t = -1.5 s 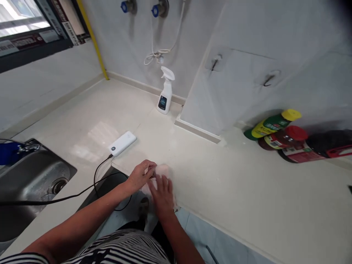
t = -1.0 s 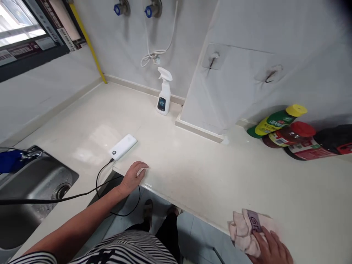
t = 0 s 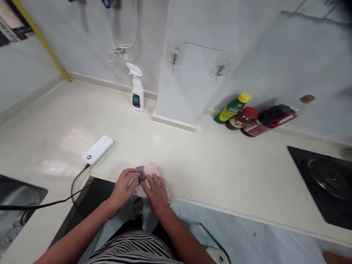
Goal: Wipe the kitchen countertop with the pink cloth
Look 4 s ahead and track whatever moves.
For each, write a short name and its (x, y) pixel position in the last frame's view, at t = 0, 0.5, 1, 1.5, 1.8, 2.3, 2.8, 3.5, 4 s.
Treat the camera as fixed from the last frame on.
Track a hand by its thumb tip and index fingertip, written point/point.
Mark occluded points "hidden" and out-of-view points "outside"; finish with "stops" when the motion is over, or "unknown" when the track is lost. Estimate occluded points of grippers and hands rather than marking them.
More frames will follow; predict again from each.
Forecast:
pink cloth with purple stripe: (151, 181) (233, 201) (305, 218) (314, 214) (320, 212) (301, 177) (226, 146) (311, 196) (227, 172)
left hand: (135, 178)/(140, 176) (170, 174)/(170, 169) unknown
right hand: (145, 191)/(141, 183) (238, 215)/(240, 203) (316, 232)/(309, 217) unknown

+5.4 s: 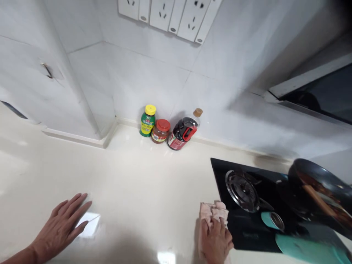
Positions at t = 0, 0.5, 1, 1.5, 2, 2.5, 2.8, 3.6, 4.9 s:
pink cloth with purple stripe: (213, 220) (199, 158) (187, 160) (155, 158) (128, 142) (111, 167) (99, 179) (123, 148) hidden
left hand: (85, 221)/(92, 202) (84, 223)/(92, 203) (84, 223)/(90, 204) (82, 224)/(89, 206) (80, 229)/(87, 208) (81, 229)/(87, 210) (81, 228)/(87, 210) (80, 231)/(86, 210) (83, 224)/(89, 207)
right hand: (205, 220)/(212, 217) (193, 155)/(197, 151) (179, 158)/(183, 153) (147, 159)/(149, 153) (123, 146)/(123, 135) (98, 176)/(98, 165) (103, 171)/(101, 166) (119, 154)/(124, 145) unknown

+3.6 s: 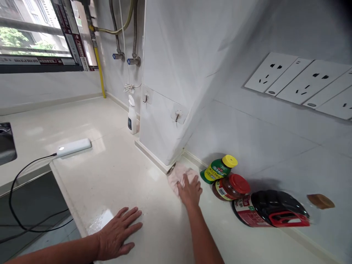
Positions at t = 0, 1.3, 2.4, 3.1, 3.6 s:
pink cloth with purple stripe: (183, 178) hidden outside outside outside
left hand: (129, 242)/(142, 227) (133, 237)/(144, 224) stops

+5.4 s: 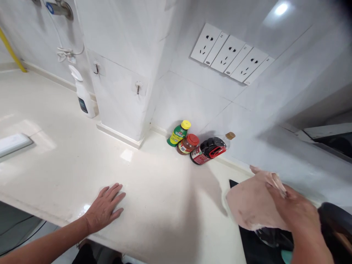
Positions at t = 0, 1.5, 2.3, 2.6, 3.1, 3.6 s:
pink cloth with purple stripe: hidden (176, 213) (222, 173) (211, 170) (224, 189) outside

